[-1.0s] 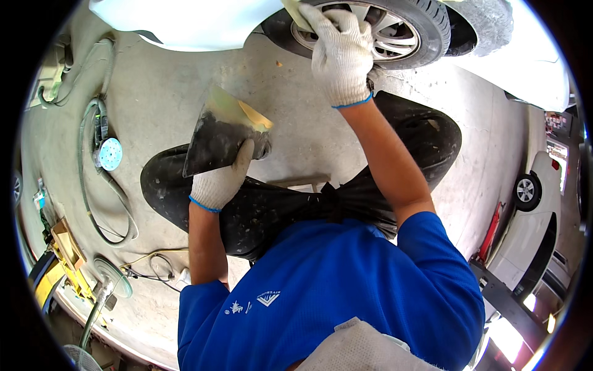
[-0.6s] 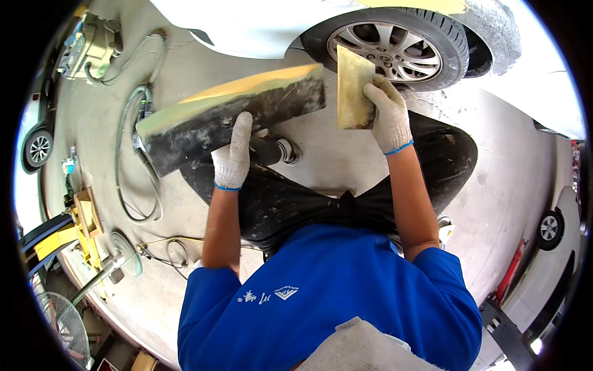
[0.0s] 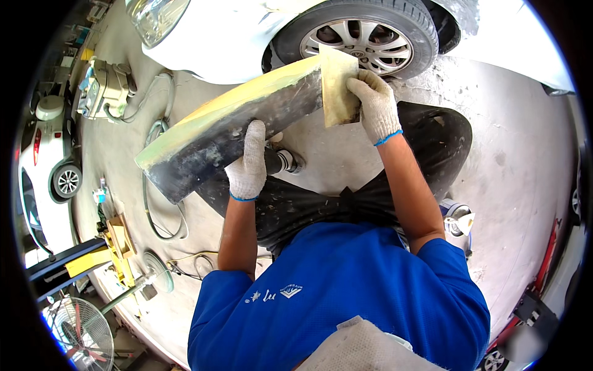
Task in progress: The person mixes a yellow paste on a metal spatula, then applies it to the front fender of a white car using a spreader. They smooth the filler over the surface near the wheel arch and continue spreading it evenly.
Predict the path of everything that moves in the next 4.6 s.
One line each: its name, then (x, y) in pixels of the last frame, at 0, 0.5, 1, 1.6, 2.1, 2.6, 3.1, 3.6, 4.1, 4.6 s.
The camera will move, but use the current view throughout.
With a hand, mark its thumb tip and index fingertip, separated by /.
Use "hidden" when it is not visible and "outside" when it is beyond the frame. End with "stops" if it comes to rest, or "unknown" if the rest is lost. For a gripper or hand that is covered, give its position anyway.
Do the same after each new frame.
wide dark metal spatula: (232, 125) (303, 94) (317, 129) (308, 149) (302, 158) (305, 155) (307, 156) (308, 154) (310, 155) (310, 146)
small yellow filler spreader: (339, 87) (357, 83) (429, 39) outside outside outside outside outside outside outside
left hand: (257, 123)/(258, 112) (341, 120)/(335, 113) (327, 146)/(319, 151) (315, 158)/(309, 161) (308, 164)/(303, 163) (311, 160)/(306, 166) (313, 162)/(308, 165) (314, 160)/(311, 165) (316, 162)/(309, 162) (318, 149)/(314, 157)
right hand: (348, 80)/(344, 77) (373, 77)/(368, 72) (443, 42)/(441, 28) (455, 5)/outside outside outside outside outside outside (435, 4)/outside

